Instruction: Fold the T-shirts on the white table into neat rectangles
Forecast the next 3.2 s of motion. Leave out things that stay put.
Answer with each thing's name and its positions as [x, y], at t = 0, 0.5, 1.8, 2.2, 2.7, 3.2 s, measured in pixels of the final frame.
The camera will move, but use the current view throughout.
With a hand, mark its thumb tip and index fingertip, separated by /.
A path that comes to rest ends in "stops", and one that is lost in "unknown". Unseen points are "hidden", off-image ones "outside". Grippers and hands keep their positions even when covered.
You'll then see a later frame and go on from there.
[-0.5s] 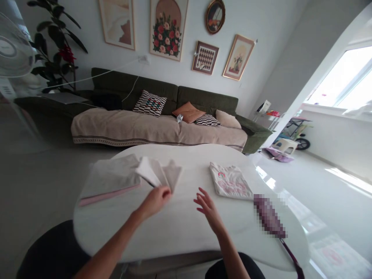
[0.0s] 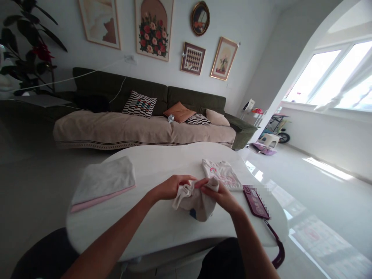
white T-shirt with blue and yellow print: [196, 199] [195, 197] [172, 203] [174, 201] [177, 197] [171, 196]
left hand: [189, 181]/[189, 174] [152, 149]/[152, 149] [167, 196]/[165, 185] stops

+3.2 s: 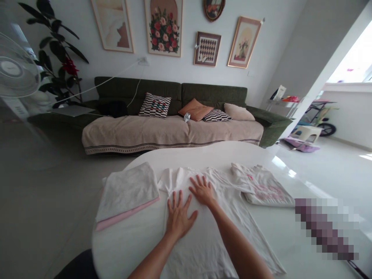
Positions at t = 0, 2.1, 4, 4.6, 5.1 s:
white T-shirt with blue and yellow print: [208, 221] [214, 220] [221, 223] [211, 222] [211, 225]
left hand: [196, 213]/[191, 195] [214, 268]/[218, 259] [201, 199]/[199, 187] [201, 199]/[199, 187] [201, 199]/[197, 190]
right hand: [190, 188]/[191, 179] [201, 174]/[199, 171] unknown

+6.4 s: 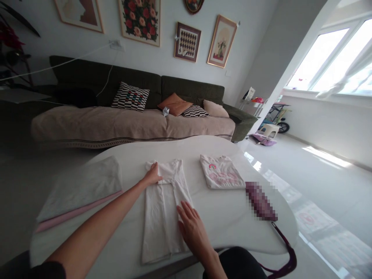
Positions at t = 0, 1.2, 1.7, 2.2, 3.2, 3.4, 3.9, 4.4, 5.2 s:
white T-shirt with blue and yellow print: [166, 209] [168, 208] [165, 233] [169, 208] [169, 202] [171, 200] [168, 200] [174, 214] [178, 212]
left hand: [161, 176]/[158, 164] [139, 275]/[160, 248] unknown
right hand: [183, 223]/[177, 210] [197, 258]/[182, 233] outside [181, 185]/[183, 184] [197, 220]/[188, 204] [165, 223]/[161, 210] [182, 220]/[181, 223] [180, 217]/[184, 201] [202, 214]/[201, 214]

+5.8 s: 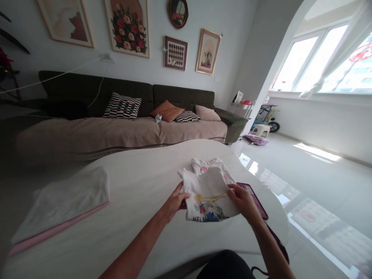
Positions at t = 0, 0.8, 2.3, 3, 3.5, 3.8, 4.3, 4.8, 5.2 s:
white T-shirt with blue and yellow print: [208, 195] [206, 174] stops
light grey T-shirt: [67, 201] [63, 203] [155, 217] [178, 226] [156, 189] [152, 228] [156, 220] [151, 222] [150, 220]
left hand: [191, 195]/[190, 181] [99, 193]/[97, 189] [146, 201]/[141, 209] [131, 166]/[136, 167] [91, 225]/[108, 211] [120, 264]/[130, 250] [147, 218]/[148, 203] stops
right hand: [228, 191]/[226, 188] [206, 188]/[205, 182] [214, 171]/[218, 171] [245, 120]/[240, 118] [214, 179]/[208, 174] [195, 228]/[196, 222] [196, 201]/[192, 198] [162, 193]/[159, 191] [180, 175]/[176, 175]

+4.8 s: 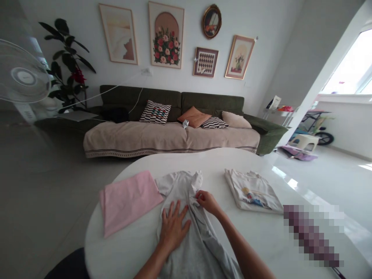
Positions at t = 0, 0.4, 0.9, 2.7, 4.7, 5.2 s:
light grey T-shirt: [192, 229] [192, 226] [202, 220] [199, 211] [201, 219] [197, 222]
right hand: [200, 200]/[196, 198] [217, 185]/[213, 184] [228, 172]/[228, 167] [177, 260]/[173, 249] unknown

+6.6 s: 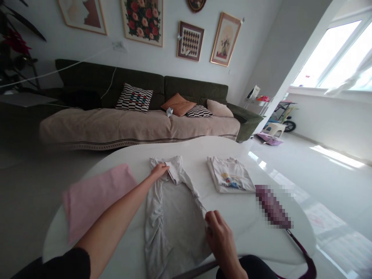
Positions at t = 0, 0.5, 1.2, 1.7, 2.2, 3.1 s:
light grey T-shirt: [174, 215] [171, 212] [171, 207] [172, 225] [177, 258] [182, 191]
left hand: [168, 167]/[167, 169] [171, 168]/[170, 161] [185, 232]/[182, 205] outside/[171, 269] [156, 253]/[156, 248] [161, 171]/[163, 166]
right hand: [209, 230]/[203, 227] [188, 238]/[185, 215] [199, 267]/[183, 239] outside/[182, 267] [208, 236]/[202, 233] [206, 175]/[208, 172]

